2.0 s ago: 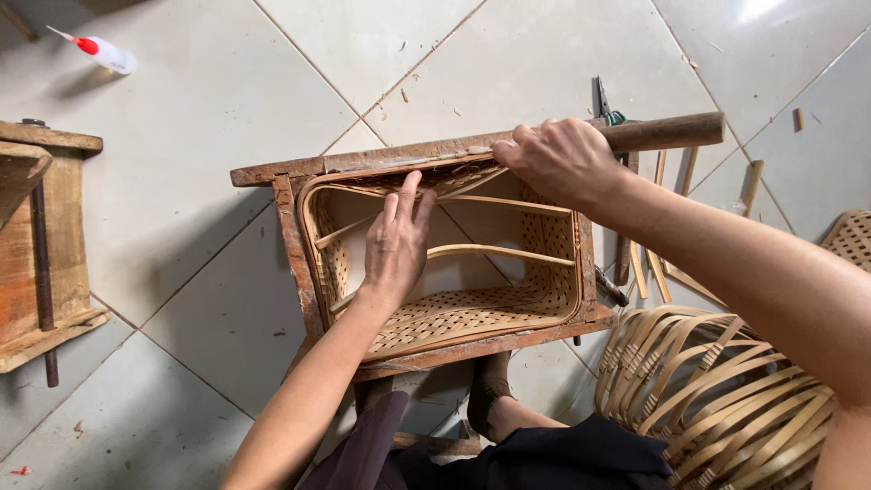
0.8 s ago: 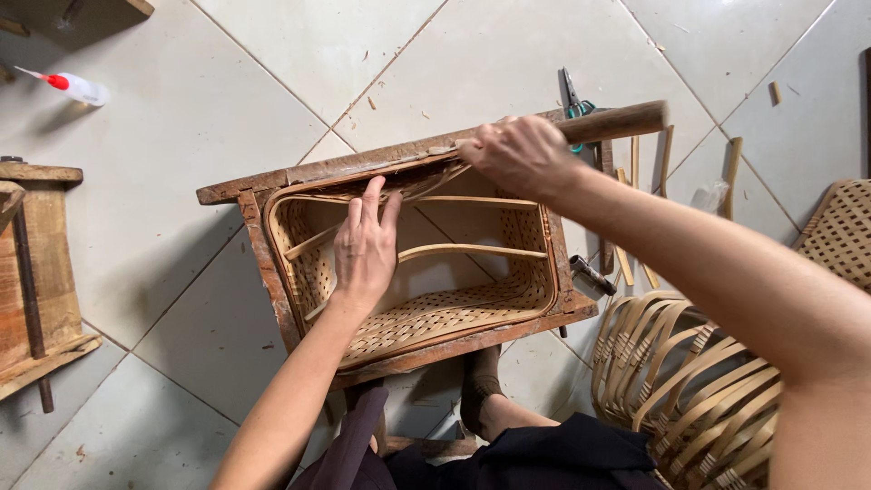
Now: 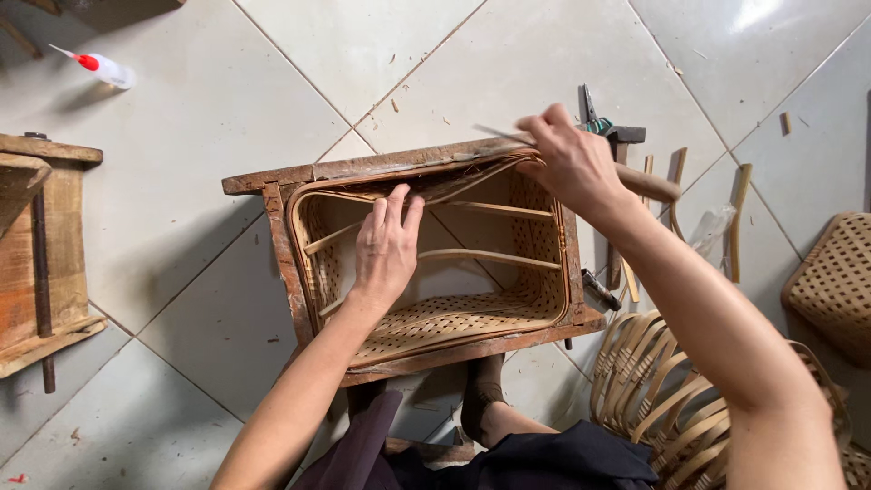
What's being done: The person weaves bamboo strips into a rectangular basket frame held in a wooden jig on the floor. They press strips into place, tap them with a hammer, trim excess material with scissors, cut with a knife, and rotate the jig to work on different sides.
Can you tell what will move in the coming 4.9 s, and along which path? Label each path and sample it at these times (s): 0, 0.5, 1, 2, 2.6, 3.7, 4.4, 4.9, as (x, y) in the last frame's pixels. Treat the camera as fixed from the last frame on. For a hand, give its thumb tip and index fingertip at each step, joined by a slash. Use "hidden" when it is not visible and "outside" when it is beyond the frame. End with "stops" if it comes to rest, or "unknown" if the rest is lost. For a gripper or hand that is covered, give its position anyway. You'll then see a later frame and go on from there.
wooden-handled knife: (578, 161) (568, 182) (604, 233) stops
green-handled scissors: (593, 120) (593, 120) (593, 120) (519, 171) (422, 182) (413, 179) (406, 176) (404, 177)
left hand: (397, 228)/(412, 197) (399, 217)/(413, 176) (401, 225)/(412, 193) (403, 230)/(416, 191) (414, 238)/(413, 213) (412, 245)/(411, 226) (415, 245)/(411, 236) (413, 248)/(409, 237)
right hand: (518, 166)/(525, 135) (542, 175)/(545, 177) (577, 198)/(576, 194) (517, 197)/(527, 168) (433, 200)/(439, 161) (429, 192)/(430, 163) (414, 186)/(412, 156) (416, 186)/(412, 154)

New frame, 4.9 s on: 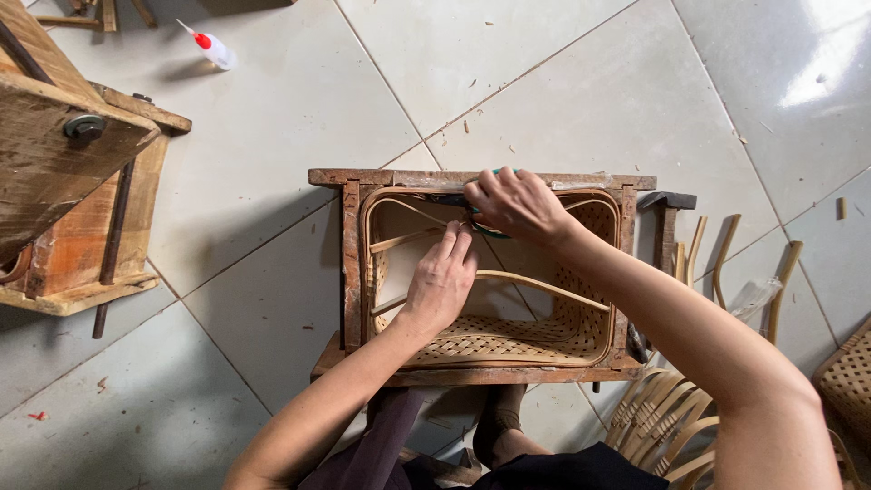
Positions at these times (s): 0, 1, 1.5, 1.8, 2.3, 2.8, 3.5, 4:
green-handled scissors: (467, 201) (454, 201) (450, 202) (450, 201) (538, 166) (678, 210) (724, 245) (724, 245)
short bamboo strip: hidden hidden hidden hidden hidden hidden (693, 255) (724, 314)
left hand: (461, 271)/(460, 259) (467, 265)/(460, 243) (458, 275)/(461, 268) (464, 271)/(465, 233) (460, 227)/(472, 215) (470, 216)/(473, 206) (499, 413)/(508, 368) (493, 405)/(508, 369)
right hand: (475, 212)/(479, 181) (461, 214)/(469, 178) (457, 195)/(466, 183) (457, 195)/(451, 175) (528, 183)/(557, 164) (673, 202)/(683, 208) (670, 265)/(687, 259) (774, 222)/(749, 215)

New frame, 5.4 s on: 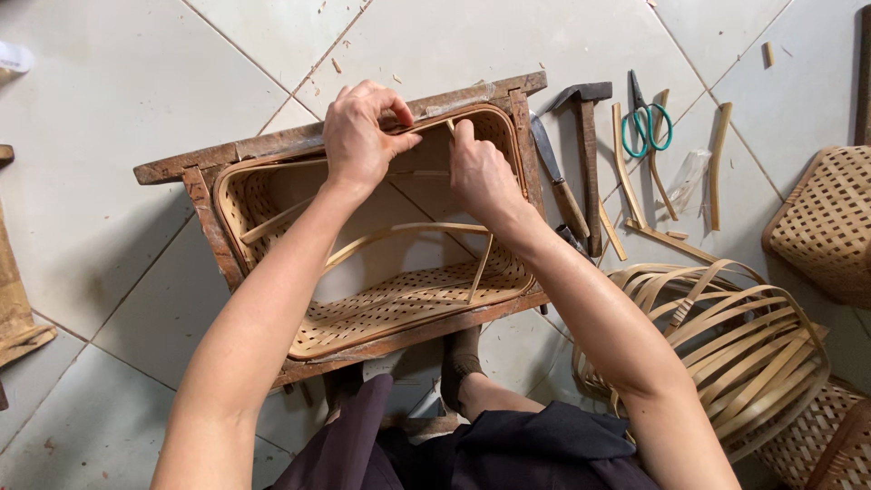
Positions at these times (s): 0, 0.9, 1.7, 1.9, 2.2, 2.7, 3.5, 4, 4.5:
short bamboo strip: (485, 218) (481, 199) stops
short bamboo strip: (622, 166) (622, 166) (533, 201) (444, 291) (438, 303) (441, 304) (446, 237) (449, 222) (444, 225)
left hand: (416, 139)/(404, 123) (431, 317)/(423, 284) (432, 346)/(419, 312) (420, 325)/(426, 307) (423, 322)/(426, 308) (422, 337)/(416, 320) (422, 350)/(422, 325) (385, 151)/(377, 134) (378, 144)/(372, 135)
right hand: (456, 141)/(466, 146) (614, 91)/(597, 85) (555, 113)/(544, 94) (440, 302)/(441, 292) (456, 317)/(454, 304) (446, 317)/(445, 300) (439, 137)/(435, 142) (426, 153)/(435, 155) (410, 163)/(415, 155)

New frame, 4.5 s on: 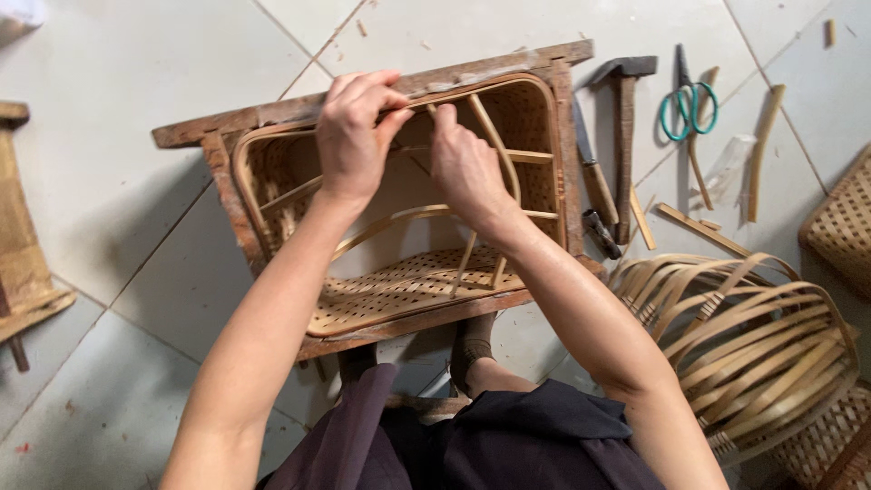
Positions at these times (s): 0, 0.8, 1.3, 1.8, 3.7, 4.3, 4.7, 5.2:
short bamboo strip: (640, 215) (654, 200) (659, 185) (436, 207) (421, 197) stops
short bamboo strip: (691, 147) (691, 147) (691, 147) (691, 147) hidden (381, 209) (411, 212) (399, 210)
left hand: (403, 115)/(397, 106) (364, 134)/(359, 116) (379, 116)/(372, 107) (380, 119)/(373, 107) (325, 123)/(317, 114) (334, 118)/(326, 113) stops
right hand: (436, 138)/(440, 129) (655, 224)/(659, 222) (764, 93)/(746, 83) (430, 122)/(426, 127) unknown

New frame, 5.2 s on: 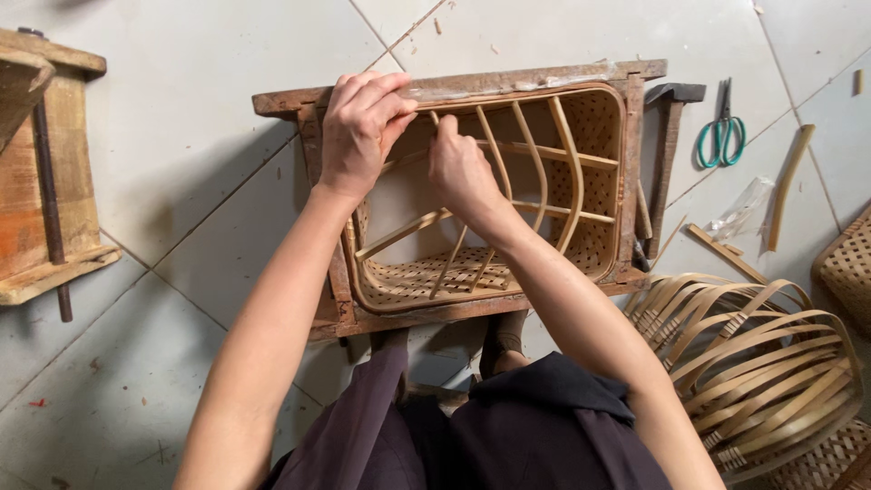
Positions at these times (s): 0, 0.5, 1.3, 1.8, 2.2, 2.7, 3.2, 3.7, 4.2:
hammer: (666, 161) (666, 161) (478, 109) (424, 125) (508, 131) (571, 140) (644, 151) (651, 225) (612, 311)
left hand: (409, 116)/(407, 107) (338, 153)/(336, 126) (374, 256)/(328, 192) (375, 254)/(328, 193) (391, 114)/(402, 84) (391, 99)/(409, 94) (385, 114)/(405, 103) (384, 108)/(402, 98) (353, 267)/(309, 204)
right hand: (428, 136)/(441, 137) (658, 141)/(682, 128) (523, 172)/(518, 123) (458, 182)/(444, 129) (534, 194)/(536, 142) (580, 203)/(598, 156) (645, 202)/(676, 160) (645, 275)/(676, 241) (614, 352)/(636, 321)

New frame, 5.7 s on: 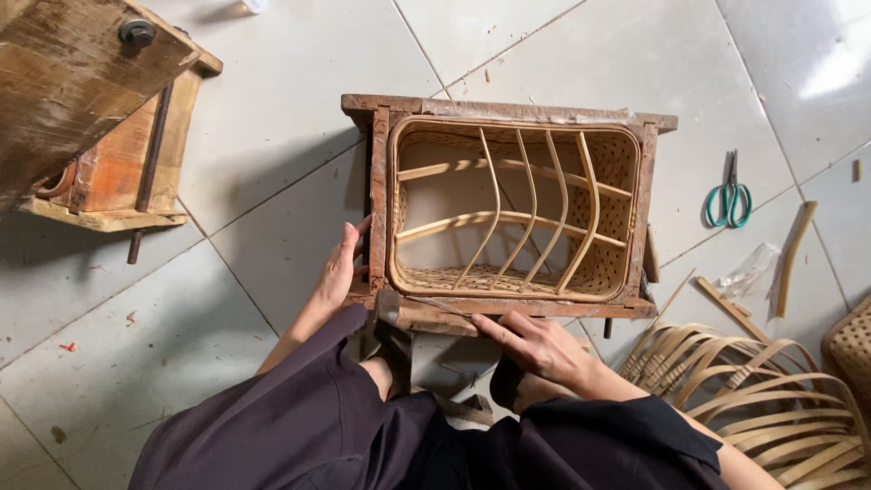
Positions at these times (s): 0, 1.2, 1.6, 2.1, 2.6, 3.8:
hammer: (449, 323) (461, 145) (454, 153) (518, 141) (742, 195) (726, 197)
wooden jig with woven basket: (512, 211) (512, 211) (512, 211) (512, 211) (510, 212) (521, 159)
short bamboo strip: (596, 210) (596, 210) (596, 210) (596, 210) (596, 210) (591, 164)
short bamboo strip: (565, 206) (565, 206) (565, 206) (565, 206) (565, 206) (553, 166)
short bamboo strip: (533, 204) (533, 204) (533, 204) (533, 204) (533, 204) (533, 151)
short bamboo strip: (497, 204) (497, 204) (497, 204) (497, 204) (497, 204) (488, 161)
left hand: (347, 225)/(372, 213) (397, 244)/(371, 209) (396, 243)/(373, 209) (396, 245)/(374, 210) (393, 161)/(366, 165) (325, 190)/(325, 169)
right hand: (505, 343)/(477, 309) (487, 194)/(484, 147) (486, 197)/(482, 152) (550, 196)/(553, 153) (717, 215)/(741, 211) (650, 213)/(665, 191)

